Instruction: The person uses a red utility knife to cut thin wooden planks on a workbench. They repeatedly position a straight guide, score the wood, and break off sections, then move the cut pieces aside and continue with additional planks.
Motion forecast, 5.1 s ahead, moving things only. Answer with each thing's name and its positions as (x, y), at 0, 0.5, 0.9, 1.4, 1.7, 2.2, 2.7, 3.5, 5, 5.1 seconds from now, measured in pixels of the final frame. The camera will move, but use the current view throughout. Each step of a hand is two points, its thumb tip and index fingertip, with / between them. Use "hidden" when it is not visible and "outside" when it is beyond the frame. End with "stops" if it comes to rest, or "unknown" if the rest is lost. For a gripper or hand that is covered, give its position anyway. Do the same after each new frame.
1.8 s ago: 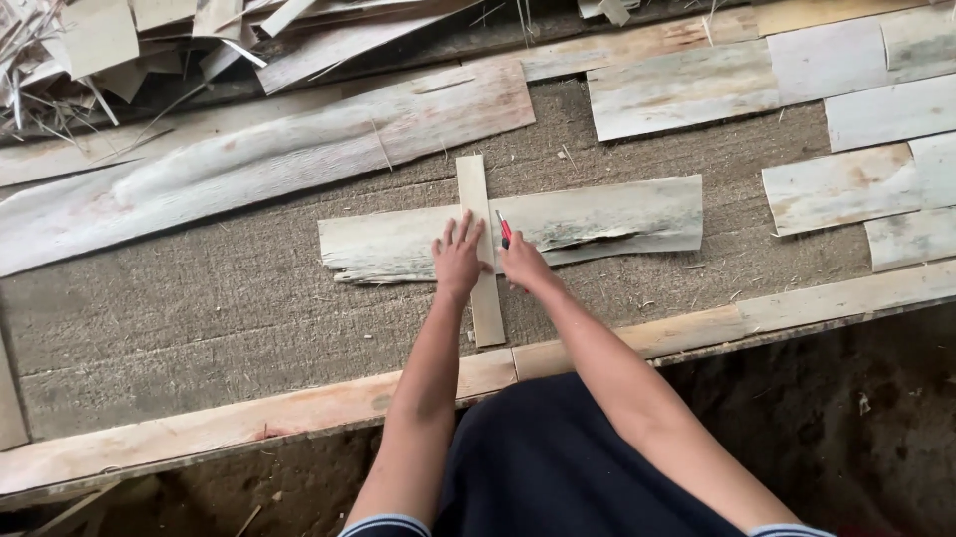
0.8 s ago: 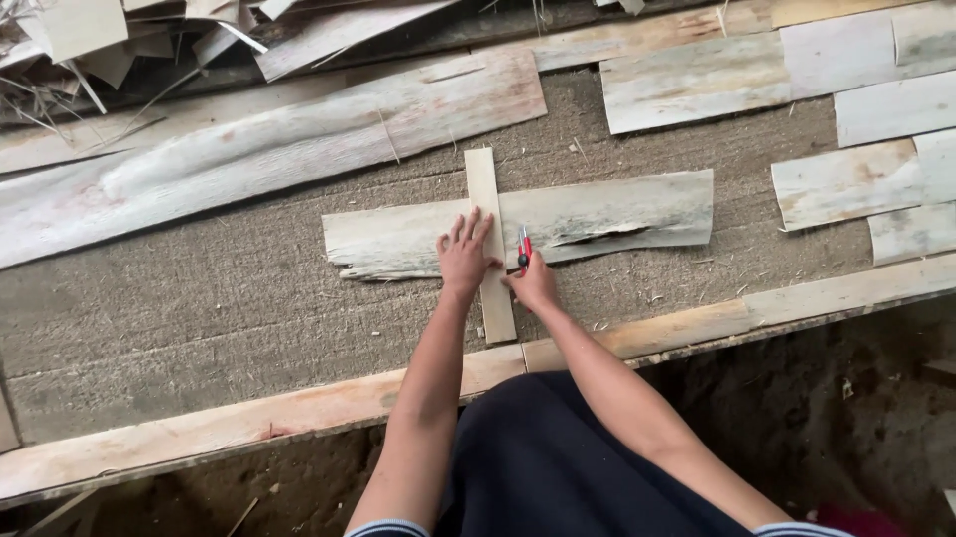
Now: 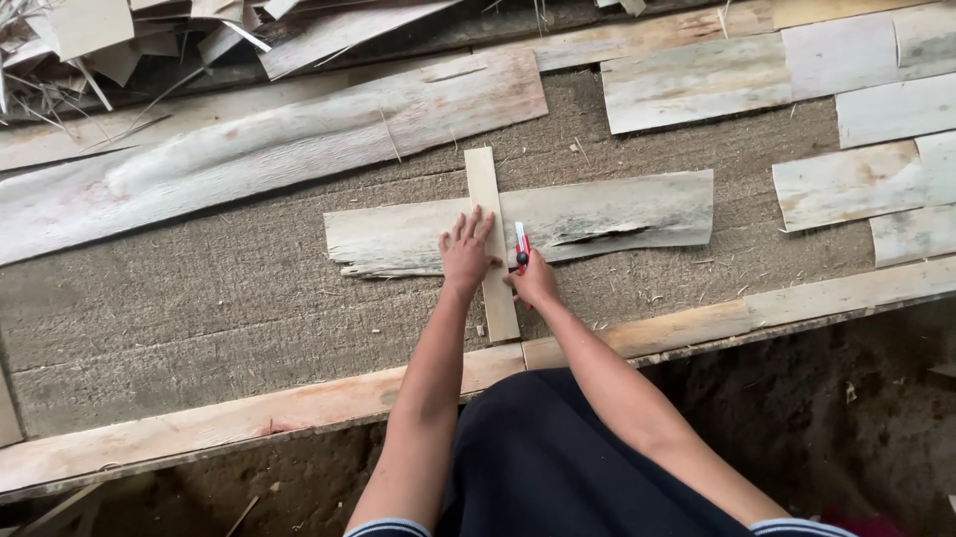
red utility knife: (521, 249) (510, 214) (518, 218) (521, 251) (520, 250) (518, 231) (505, 210) (518, 292) (507, 218) (507, 230)
left hand: (502, 265)/(493, 215) (501, 267)/(493, 217) (502, 268)/(494, 217) (502, 266)/(494, 216) (502, 265)/(494, 216) (502, 265)/(494, 216) (499, 264)/(496, 216) (500, 265)/(493, 214) (495, 245)/(495, 216) (497, 248)/(493, 215)
right hand: (505, 280)/(516, 268) (502, 230)/(513, 227) (502, 241)/(515, 235) (507, 278)/(520, 269) (508, 277)/(520, 268) (508, 252)/(517, 252) (501, 226)/(509, 226) (517, 312)/(528, 300) (492, 236)/(502, 239) (502, 243)/(512, 245)

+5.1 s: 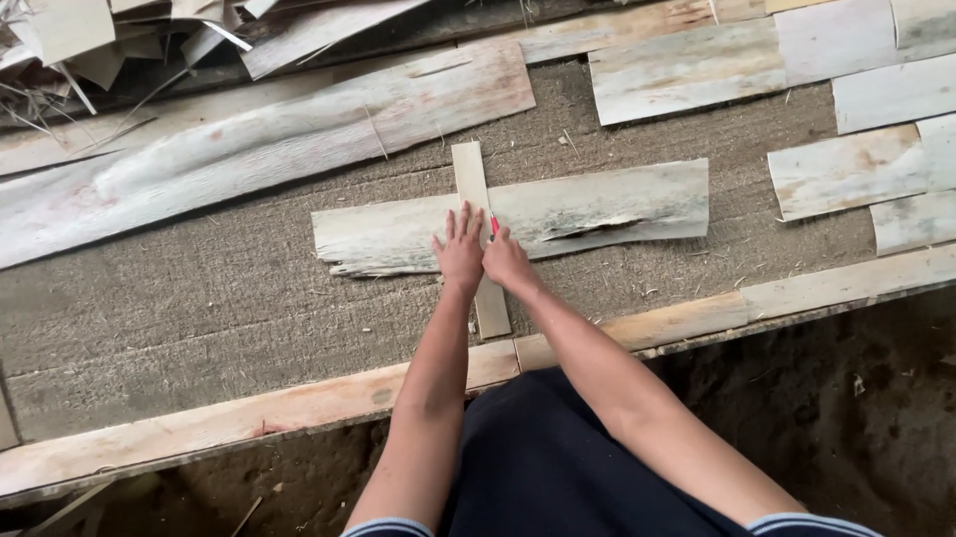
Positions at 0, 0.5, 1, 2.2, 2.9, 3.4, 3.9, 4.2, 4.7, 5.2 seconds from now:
red utility knife: (493, 227) (506, 279) (541, 297) (554, 310) stops
narrow wooden guide strip: (481, 240) (481, 242) (484, 244) (341, 281) stops
thin wooden plank with dark streak: (514, 218) (514, 218) (514, 218) (529, 224) (577, 195) (557, 247) (574, 248) (589, 246) (591, 246) (593, 215)
left hand: (486, 245)/(481, 212) (485, 260)/(481, 212) (481, 253)/(476, 217) (445, 266)/(436, 245) (391, 217)/(380, 200) (529, 198)/(506, 226) (539, 199)/(522, 232) (550, 199)/(530, 229) (573, 174)/(563, 213) (588, 284)/(595, 222)
right hand: (489, 240)/(500, 242) (500, 289)/(513, 289) (539, 271)/(526, 292) (542, 195)/(549, 176) (576, 159)/(598, 152) (575, 194)/(596, 201) (599, 176)/(610, 200) (612, 179)/(624, 205) (617, 167)/(619, 199) (617, 145)/(625, 181)

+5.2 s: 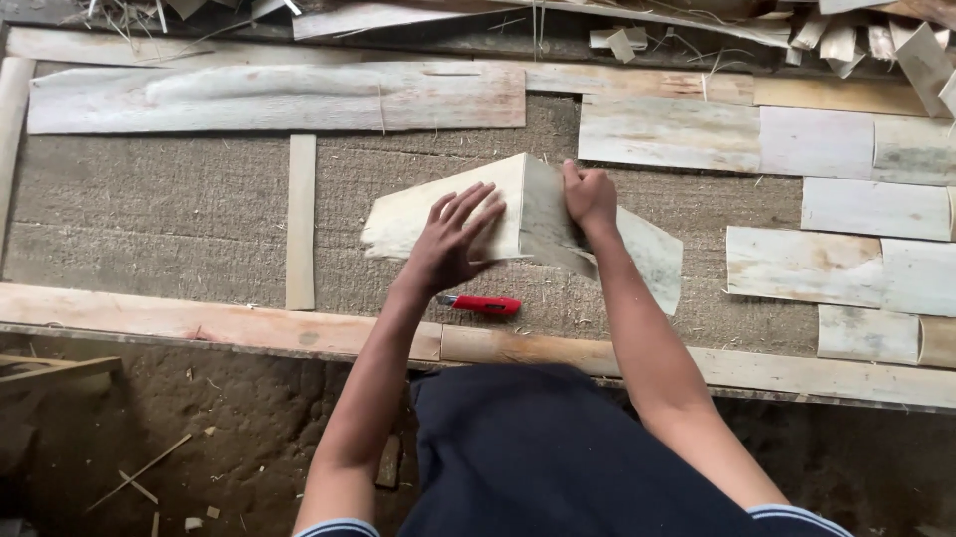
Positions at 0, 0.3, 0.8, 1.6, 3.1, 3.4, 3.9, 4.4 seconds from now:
red utility knife: (482, 304) (482, 304) (482, 304) (497, 265) (470, 238) (473, 251) (492, 277) (529, 287)
thin wooden plank with dark streak: (526, 213) (504, 199) (503, 231) (487, 233) (498, 232) (497, 230) (490, 228) (519, 216)
left hand: (498, 268)/(506, 204) (454, 204)/(466, 194) (458, 216)/(467, 201) (445, 230)/(445, 211) (449, 235)/(442, 232) (450, 236)/(442, 233) (449, 229)/(437, 232) (466, 201)/(451, 218)
right hand: (565, 161)/(569, 198) (527, 176)/(538, 175) (550, 198)/(548, 182) (494, 291)/(501, 288) (481, 271)/(490, 273) (487, 286)/(500, 287) (522, 294)/(535, 299) (546, 228)/(537, 235)

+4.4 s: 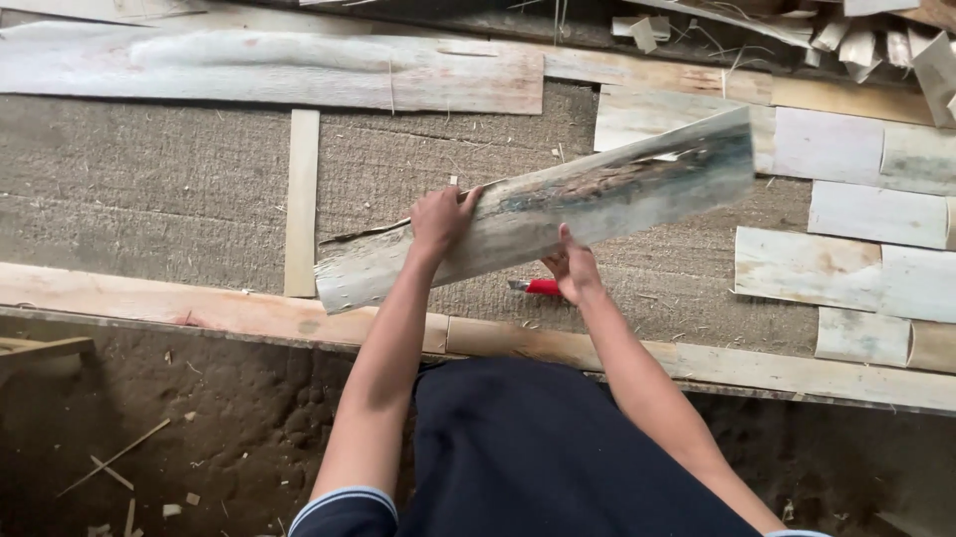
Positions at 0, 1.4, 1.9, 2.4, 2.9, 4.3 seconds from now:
red utility knife: (541, 286) (541, 286) (552, 290) (560, 292) (562, 270) (531, 239)
thin wooden plank with dark streak: (535, 210) (615, 149) (534, 201) (494, 192) (501, 199) (507, 223)
short wooden plank piece with ragged edge: hidden (353, 226) (353, 226) (353, 226) (353, 226) (336, 213)
left hand: (482, 193)/(463, 208) (467, 146)/(455, 140) (524, 243)/(508, 214) (495, 229)/(484, 228) (487, 244)/(478, 237) (390, 226)/(355, 199)
right hand: (562, 223)/(551, 229) (550, 255)/(564, 216) (527, 290)/(535, 275) (542, 309)/(549, 283) (540, 282)/(546, 274) (530, 243)/(535, 254)

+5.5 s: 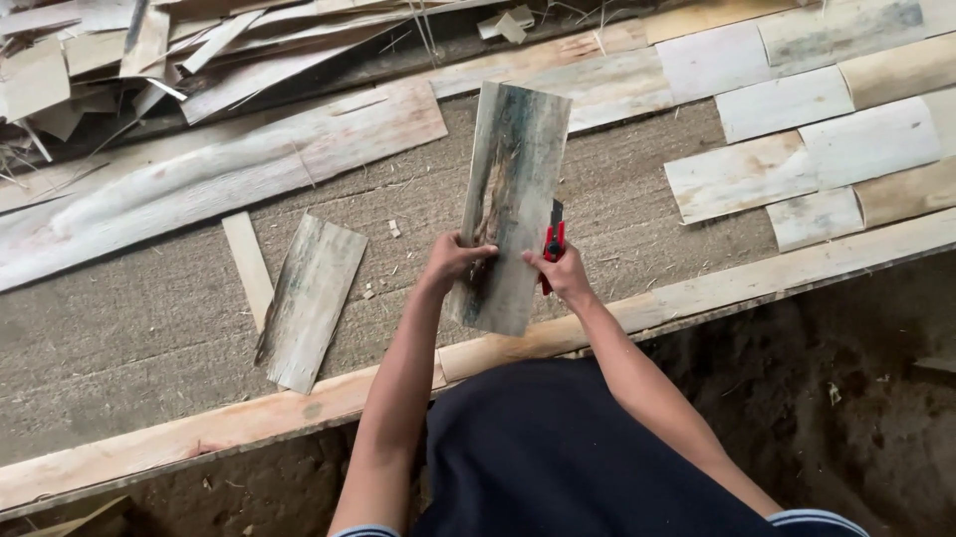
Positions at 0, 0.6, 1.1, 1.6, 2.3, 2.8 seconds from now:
red utility knife: (553, 246) (561, 243) (579, 236) (584, 235) (609, 259) (564, 258)
thin wooden plank with dark streak: (511, 206) (521, 211) (505, 206) (526, 227) (517, 193) (487, 246)
left hand: (503, 254)/(485, 249) (519, 251)/(501, 248) (503, 252)/(492, 246) (502, 262)/(491, 247) (407, 206)/(407, 195) (420, 155)/(429, 145)
right hand: (524, 254)/(543, 256) (539, 254)/(554, 252) (547, 237)/(558, 234) (562, 220)/(571, 221) (631, 230)/(614, 235) (557, 237)/(547, 250)

